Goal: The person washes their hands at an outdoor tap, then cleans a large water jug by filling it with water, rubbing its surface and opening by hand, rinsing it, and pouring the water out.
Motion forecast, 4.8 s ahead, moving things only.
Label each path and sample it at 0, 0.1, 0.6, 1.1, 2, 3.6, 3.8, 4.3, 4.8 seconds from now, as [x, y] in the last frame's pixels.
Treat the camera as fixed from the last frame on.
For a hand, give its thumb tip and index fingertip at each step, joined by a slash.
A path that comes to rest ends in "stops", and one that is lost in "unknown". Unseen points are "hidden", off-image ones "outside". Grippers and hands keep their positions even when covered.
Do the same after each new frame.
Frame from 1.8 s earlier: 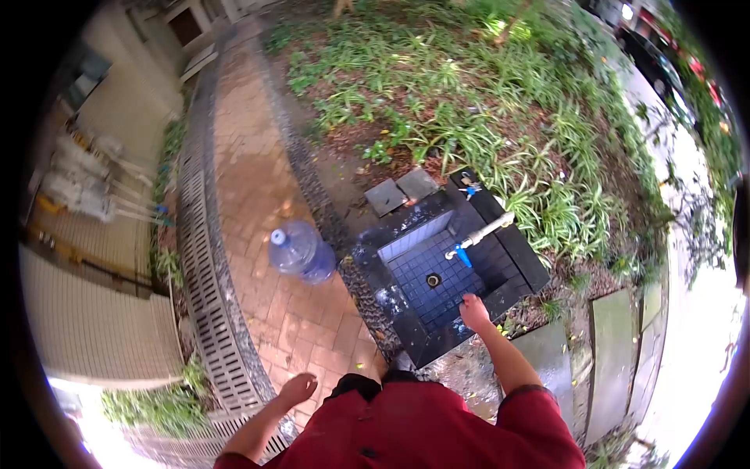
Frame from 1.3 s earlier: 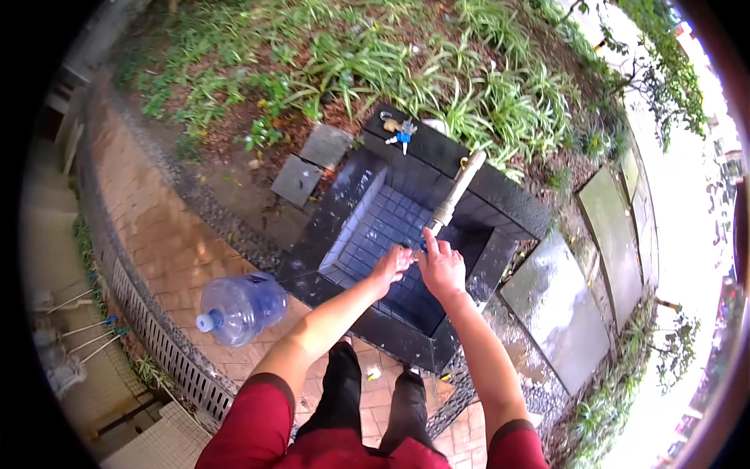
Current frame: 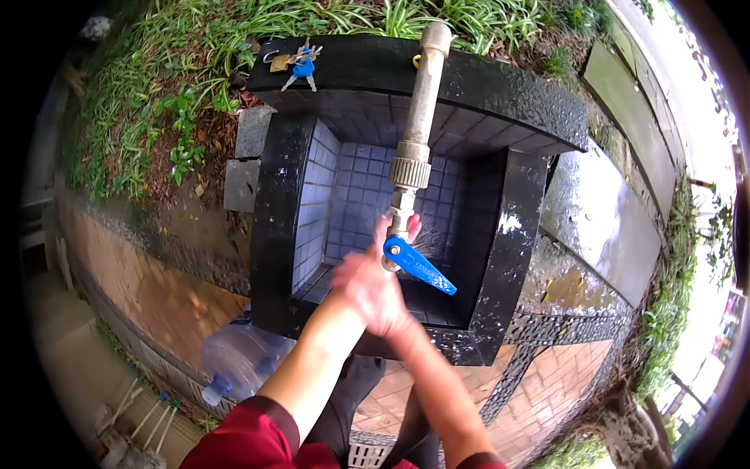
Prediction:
left hand: [380, 214]/[400, 210] [377, 211]/[398, 205] [406, 229]/[414, 212] [393, 228]/[386, 208] [447, 288]/[434, 271] [383, 222]/[393, 225] [405, 234]/[405, 237] [395, 204]/[391, 203] [395, 220]/[400, 221]
right hand: [345, 296]/[338, 280] [366, 248]/[367, 232] [370, 235]/[374, 220] [379, 221]/[389, 212] [382, 216]/[390, 220] [333, 288]/[331, 280] [367, 248]/[370, 246] [349, 261]/[335, 260] [409, 223]/[394, 219]

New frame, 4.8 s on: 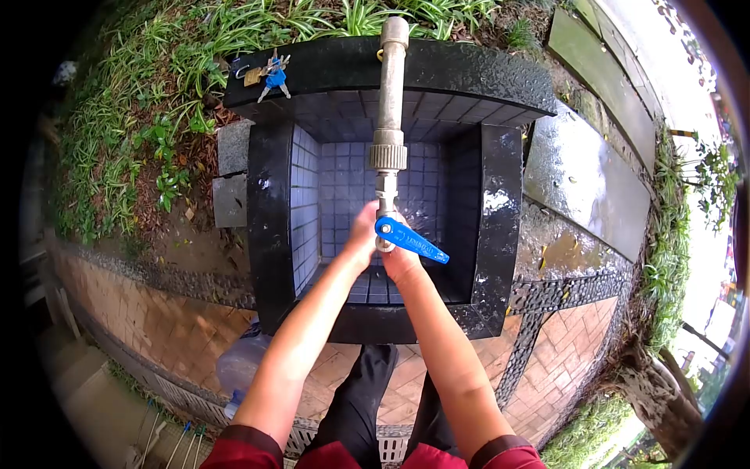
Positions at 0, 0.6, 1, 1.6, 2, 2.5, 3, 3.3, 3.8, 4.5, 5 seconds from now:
large blue plastic water jug: [243, 365] [243, 365] [243, 365] [243, 365] [253, 374] [238, 420] outside [234, 457] outside [266, 435] [284, 445]
blue tap lever handle: [410, 239] [410, 239] [410, 239] [410, 239] [410, 239] [427, 217] [424, 215] [411, 232] [401, 226] [412, 231] [412, 231]
left hand: [383, 208]/[388, 208] [383, 229]/[398, 233] [265, 338]/[248, 318] [244, 410]/[220, 403] [248, 399]/[225, 397] [230, 446]/[219, 442] outside outside outside outside outside
right hand: [396, 208]/[382, 207] [401, 230]/[398, 230] [473, 244]/[436, 243] [450, 235]/[427, 261] [451, 227]/[434, 255] [460, 232]/[464, 224] [441, 246]/[462, 208] [427, 257]/[431, 210] [410, 255]/[416, 211] [439, 268]/[441, 248] [420, 225]/[402, 223]

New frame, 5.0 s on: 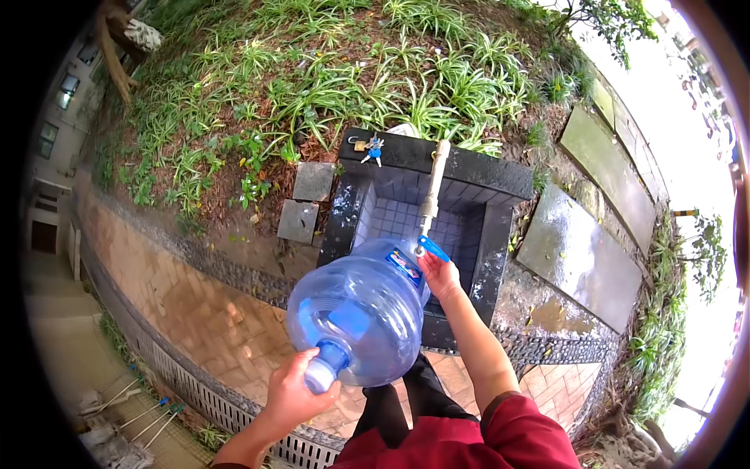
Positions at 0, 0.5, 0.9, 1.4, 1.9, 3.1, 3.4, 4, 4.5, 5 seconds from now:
large blue plastic water jug: [359, 313] [367, 318] [343, 317] [332, 319] [331, 338] [318, 357] [315, 358] [308, 350] [310, 344] [309, 344]
left hand: [337, 384]/[317, 353] [319, 391]/[303, 359] [303, 402]/[285, 372] [295, 403]/[279, 372] [292, 411]/[279, 381] [275, 425]/[260, 399] [291, 417]/[272, 390] [250, 367]/[245, 358] [260, 383]/[251, 364] [255, 360]/[252, 342]
right hand: [437, 252]/[427, 250] [427, 248]/[417, 249] [425, 266]/[426, 260] [440, 248]/[439, 246] [422, 282]/[426, 263] [350, 307]/[349, 288] [318, 356]/[317, 333] [331, 365]/[326, 340] [324, 336]/[330, 311] [291, 349]/[287, 318]

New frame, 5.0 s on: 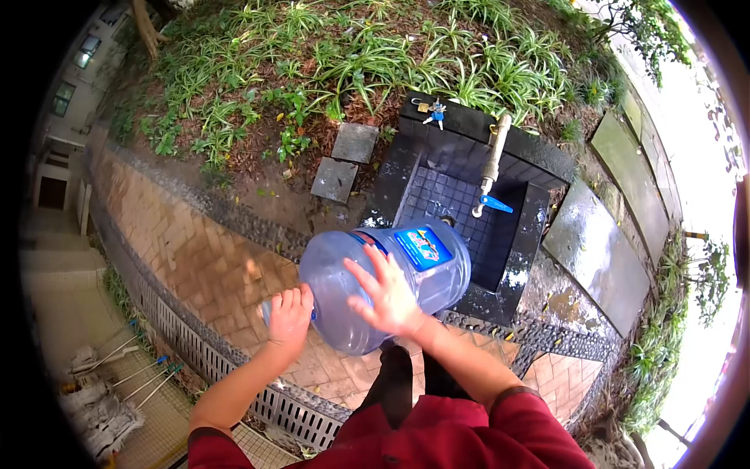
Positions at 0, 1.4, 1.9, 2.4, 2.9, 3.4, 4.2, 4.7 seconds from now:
large blue plastic water jug: [382, 284] [400, 266] [410, 266] [405, 254] [419, 263] [444, 277] [458, 285] [477, 298]
left hand: [302, 307]/[302, 286] [346, 314]/[339, 295] [354, 309]/[349, 291] [363, 295]/[359, 275] [377, 310]/[374, 290] [389, 340]/[381, 318] [409, 331]/[403, 315] [424, 331]/[426, 311]
right hand: [358, 291]/[358, 255] [373, 243]/[385, 225] [360, 259]/[358, 240] [438, 309]/[446, 277] [402, 247]/[402, 224] [454, 316]/[456, 288] [447, 284]/[444, 260] [476, 312]/[475, 287]

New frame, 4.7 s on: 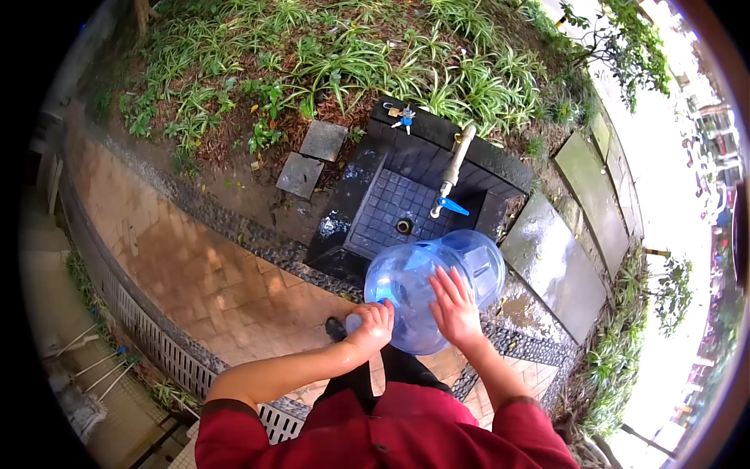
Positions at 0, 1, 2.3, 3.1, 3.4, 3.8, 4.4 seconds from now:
large blue plastic water jug: [431, 290] [448, 286] [412, 290] [407, 295] [400, 291] [398, 297] [392, 285]
left hand: [380, 320]/[383, 301] [382, 325]/[380, 311] [310, 315]/[313, 292] [313, 300]/[313, 285] [308, 305]/[312, 291] [301, 315]/[309, 292] [296, 311]/[299, 289]
right hand: [431, 303]/[430, 279] [394, 309]/[388, 289] [378, 285]/[387, 263] [398, 268]/[404, 255] [455, 277]/[473, 264] [437, 270]/[439, 258] [456, 283]/[471, 276]

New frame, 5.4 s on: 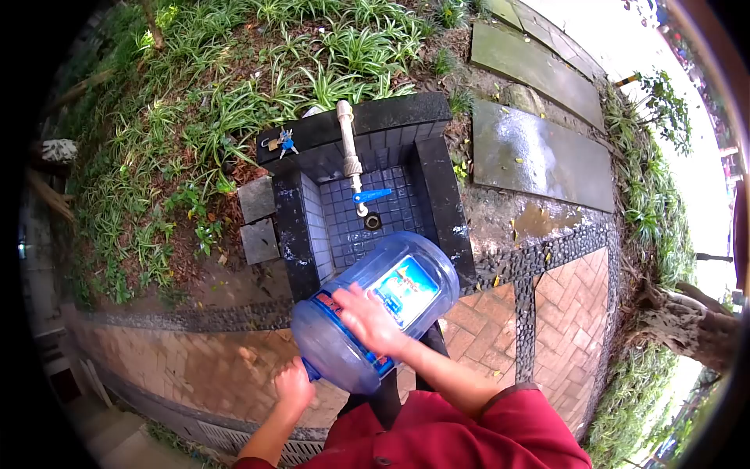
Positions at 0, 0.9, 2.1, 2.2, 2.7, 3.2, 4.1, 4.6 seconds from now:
large blue plastic water jug: [373, 311] [372, 309] [356, 310] [352, 307] [355, 314] [355, 317] [352, 306] [353, 307]
left hand: [305, 379]/[298, 367] [296, 360]/[291, 342] [293, 371]/[281, 358] [289, 371]/[278, 354] [285, 371]/[277, 354] [283, 373]/[272, 351] [282, 355]/[278, 336] [286, 357]/[279, 335]
right hand: [353, 311]/[349, 287] [359, 283]/[360, 266] [377, 288]/[379, 270] [374, 289]/[372, 267] [420, 282]/[428, 251] [405, 259]/[418, 254] [322, 299]/[315, 275] [338, 306]/[333, 284]

